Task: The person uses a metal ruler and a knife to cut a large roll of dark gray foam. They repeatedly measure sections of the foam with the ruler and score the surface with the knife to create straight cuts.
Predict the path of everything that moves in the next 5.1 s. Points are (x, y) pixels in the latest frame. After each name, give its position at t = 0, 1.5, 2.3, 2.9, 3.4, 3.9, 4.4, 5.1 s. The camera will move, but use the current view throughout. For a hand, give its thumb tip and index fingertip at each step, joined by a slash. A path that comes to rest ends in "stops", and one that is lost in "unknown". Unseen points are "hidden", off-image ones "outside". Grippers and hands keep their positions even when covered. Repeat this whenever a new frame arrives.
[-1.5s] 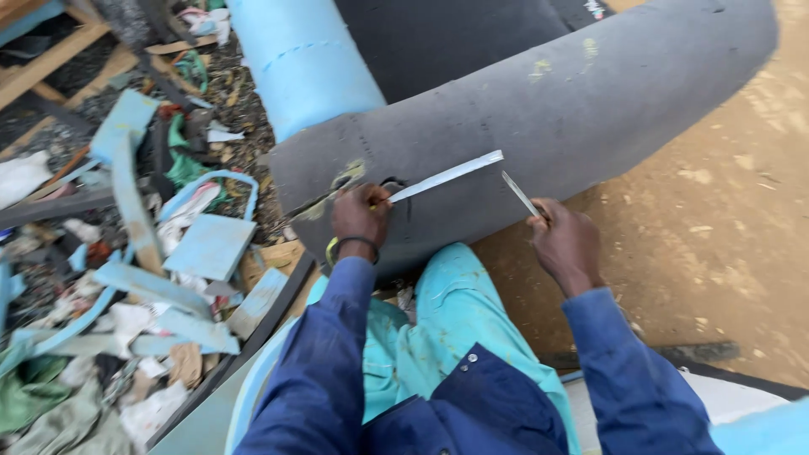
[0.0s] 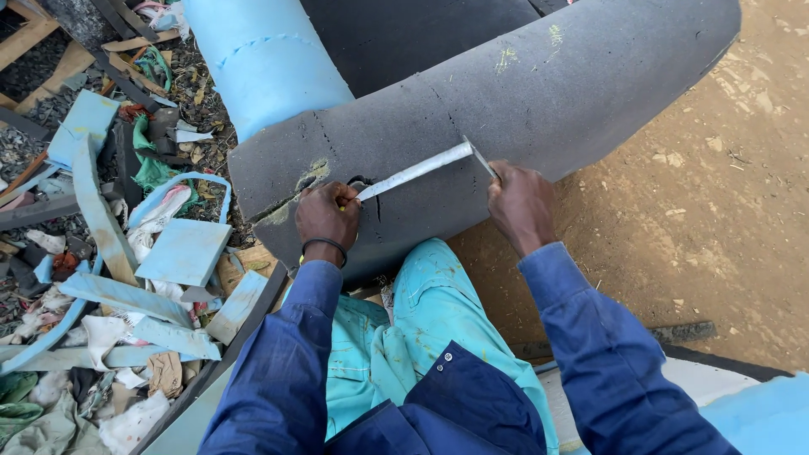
yellow tape measure with extended metal blade: (399, 179) (395, 183) (377, 167) (369, 160) (378, 160) stops
long thin knife: (493, 174) (495, 195) (469, 136) (458, 116) (487, 171) (487, 186) (487, 202) (496, 240)
right hand: (498, 182)/(492, 177) (506, 206)/(497, 203) (485, 150)/(465, 131) (478, 126)/(461, 110) (501, 181)/(491, 167) (501, 202)/(487, 174) (498, 224)/(489, 196) (499, 258)/(496, 240)

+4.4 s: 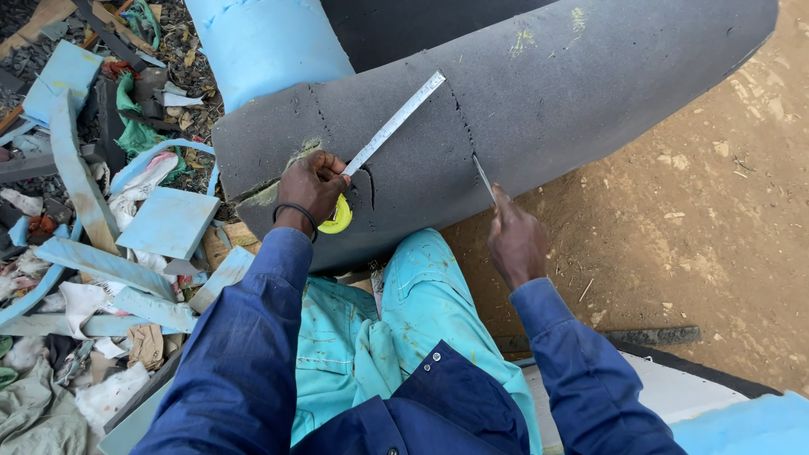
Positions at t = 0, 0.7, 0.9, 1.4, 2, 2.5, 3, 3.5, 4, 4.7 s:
yellow tape measure with extended metal blade: (378, 139) (378, 142) (375, 143) (350, 149) (347, 152) (346, 153) (347, 152) (319, 133) (324, 130) (328, 134)
long thin knife: (492, 195) (496, 234) (493, 254) (375, 241) (369, 239) (363, 237) (366, 236) (358, 230) (348, 198) (370, 249)
left hand: (349, 184)/(345, 175) (350, 184)/(345, 175) (347, 185)/(341, 175) (325, 193)/(320, 186) (323, 195)/(319, 188) (325, 196)/(320, 189) (325, 195)/(320, 188) (317, 186)/(312, 180) stops
right hand: (502, 219)/(494, 188) (498, 253)/(496, 234) (498, 266)/(492, 251) (388, 270)/(370, 232) (389, 273)/(373, 241) (384, 273)/(362, 238) (387, 274)/(368, 239) (370, 255)/(352, 222) (356, 221)/(342, 193) (372, 272)/(361, 245)

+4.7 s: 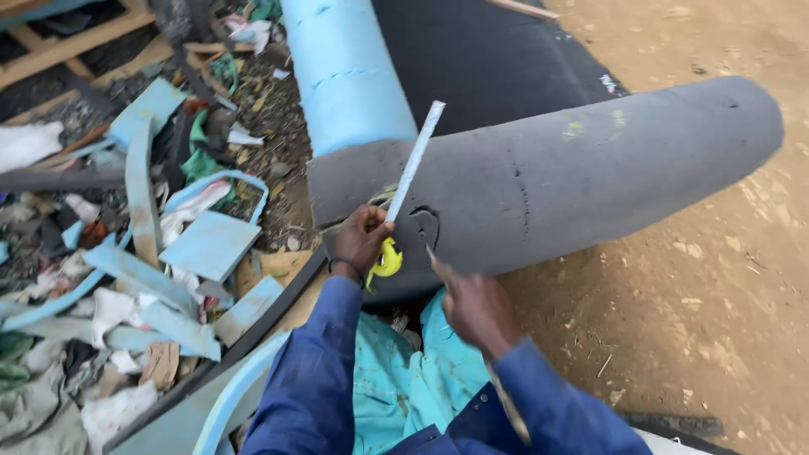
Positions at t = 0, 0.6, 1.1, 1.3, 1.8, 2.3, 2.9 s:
yellow tape measure with extended metal blade: (407, 179) (436, 139) (436, 174) (435, 179) (435, 183) (433, 185) (460, 165)
long thin knife: (444, 278) (555, 222) (554, 142) (557, 161) (541, 120) (529, 127) (645, 78)
left hand: (394, 224)/(388, 219) (395, 165)/(394, 162) (396, 192)/(396, 189) (396, 195)/(396, 192) (397, 195)/(393, 190) (394, 202)/(390, 199) (419, 181)/(420, 178)
right hand: (446, 298)/(433, 275) (557, 232)/(553, 225) (563, 148)/(546, 134) (557, 165)/(552, 160) (553, 126)/(530, 117) (538, 135)/(527, 145) (653, 85)/(643, 96)

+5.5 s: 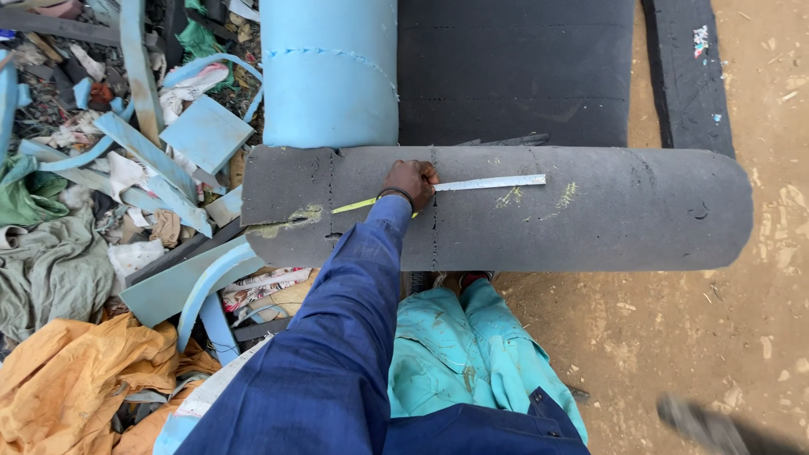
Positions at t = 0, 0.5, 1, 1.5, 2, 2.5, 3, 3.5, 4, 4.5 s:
yellow tape measure with extended metal blade: (473, 185) (473, 191) (473, 191) (473, 192) (474, 192) (472, 191) (470, 192) (472, 194) (471, 192) (472, 224)
long thin knife: hidden (582, 261) (550, 255) (553, 255) (564, 234) (566, 223) (570, 237) (570, 243) (566, 233) (574, 310)
left hand: (437, 190)/(435, 185) (434, 194)/(434, 190) (434, 198)/(434, 193) (434, 198)/(434, 193) (434, 197)/(434, 191) (433, 196)/(434, 191) (432, 195)/(434, 190) (432, 196)/(434, 190) (430, 196)/(432, 189) (428, 228)/(427, 225)

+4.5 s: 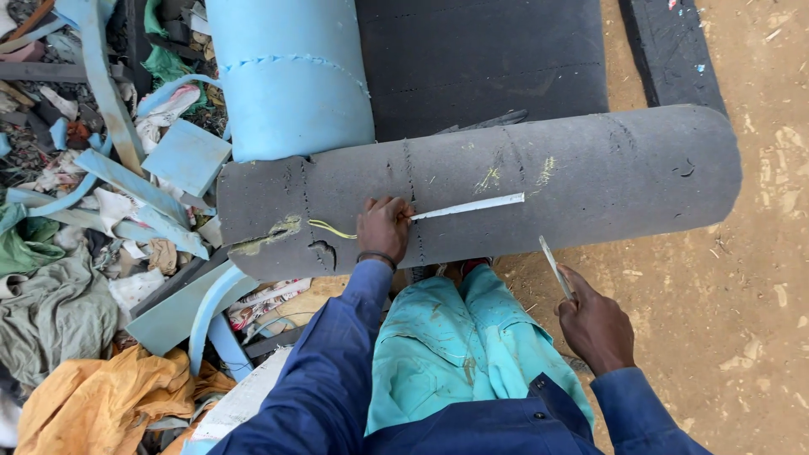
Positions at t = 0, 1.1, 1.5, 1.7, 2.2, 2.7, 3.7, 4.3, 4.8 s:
long thin knife: (562, 283) (547, 261) (545, 238) (542, 229) (548, 234) (555, 227) (556, 233) (542, 214) (547, 248)
left hand: (409, 220)/(408, 218) (411, 219)/(409, 216) (411, 219)/(410, 215) (411, 219)/(409, 215) (408, 222)/(408, 216) (409, 217)/(409, 212) (410, 206)/(409, 201) stops
right hand: (572, 306)/(561, 268) (556, 287)/(548, 248) (553, 264)/(544, 228) (554, 263)/(544, 228) (561, 264)/(552, 231) (565, 252)/(556, 216) (565, 255)/(555, 219) (554, 238)/(544, 205) (563, 277)/(552, 243)

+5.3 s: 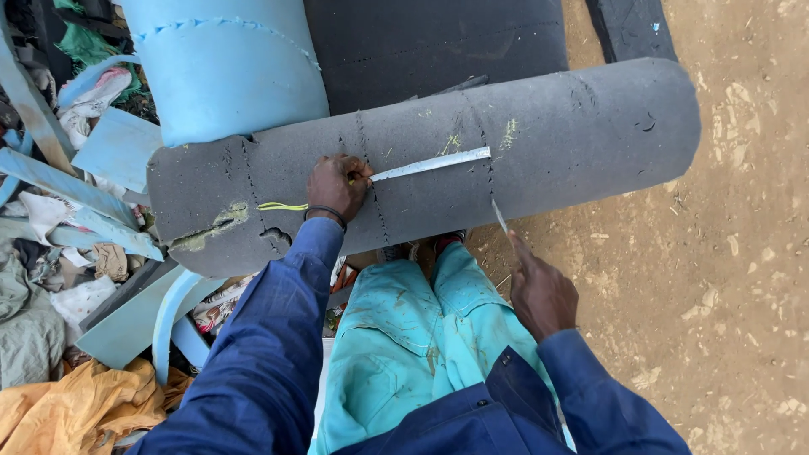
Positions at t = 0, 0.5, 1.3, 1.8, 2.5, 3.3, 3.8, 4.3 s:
yellow tape measure with extended metal blade: (416, 167) (418, 163) (418, 161) (416, 164) (428, 205) (423, 197) stops
long thin knife: (508, 235) (516, 265) (515, 264) (488, 288) (490, 281) (507, 253) (502, 260) (504, 237)
left hand: (367, 181)/(367, 176) (370, 182)/(368, 175) (368, 185)/(370, 181) (366, 187)/(368, 185) (379, 219)/(381, 215) (376, 211)/(376, 206) stops
right hand: (522, 272)/(513, 237) (521, 292)/(522, 256) (516, 284)/(515, 262) (494, 305)/(493, 293) (497, 300)/(495, 286) (511, 280)/(509, 247) (508, 286)/(507, 254) (513, 263)/(512, 231)

